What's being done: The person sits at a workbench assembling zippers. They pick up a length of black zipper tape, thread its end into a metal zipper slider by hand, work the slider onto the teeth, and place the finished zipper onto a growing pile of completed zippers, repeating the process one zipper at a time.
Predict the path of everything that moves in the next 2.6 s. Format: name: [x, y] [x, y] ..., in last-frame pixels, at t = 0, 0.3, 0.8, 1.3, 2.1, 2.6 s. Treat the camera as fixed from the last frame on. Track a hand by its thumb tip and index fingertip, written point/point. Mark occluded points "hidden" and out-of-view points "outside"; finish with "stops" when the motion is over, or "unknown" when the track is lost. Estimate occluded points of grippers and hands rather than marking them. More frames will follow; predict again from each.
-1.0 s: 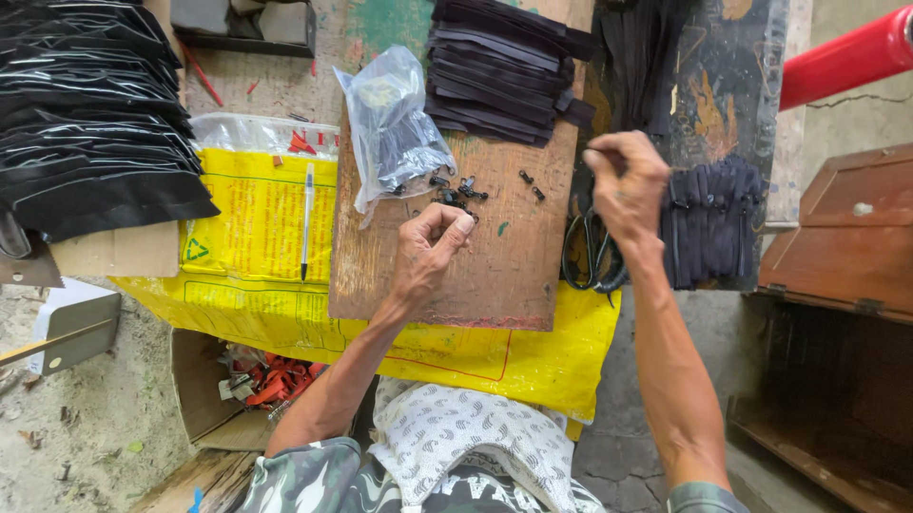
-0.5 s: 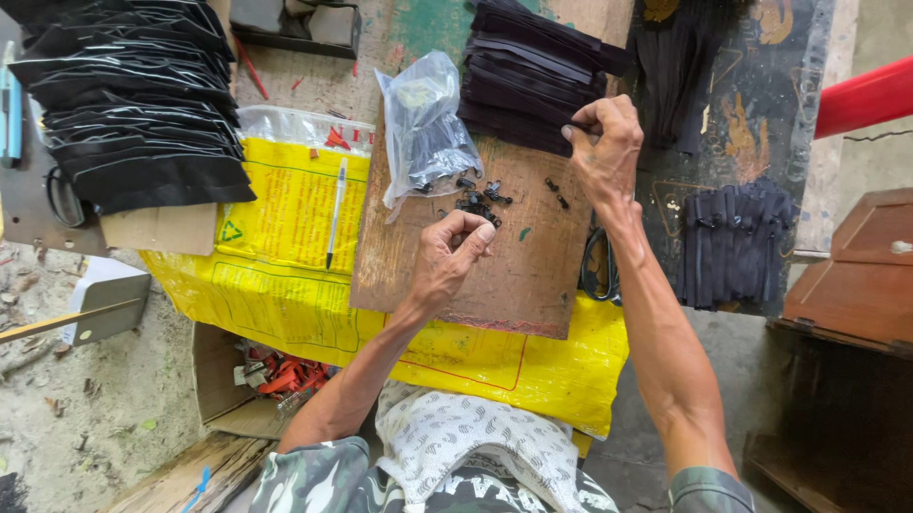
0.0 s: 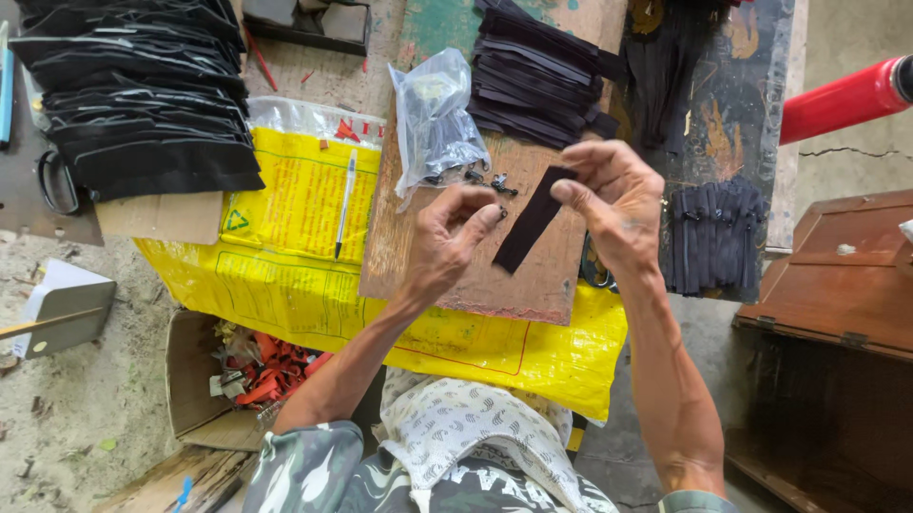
black zipper tape strip: [534, 219] [498, 275] [562, 270] [545, 238] [480, 200] [502, 214]
left hand: [495, 213]/[496, 206] [508, 248]/[509, 237] [564, 234]/[564, 232] [562, 204]/[563, 194] [478, 170]/[481, 169] [510, 186]/[513, 183]
right hand: [554, 187]/[569, 161] [516, 249]/[522, 236] [576, 241]/[574, 236] [569, 180]/[562, 183] [538, 161]/[531, 153] [550, 192]/[549, 180]

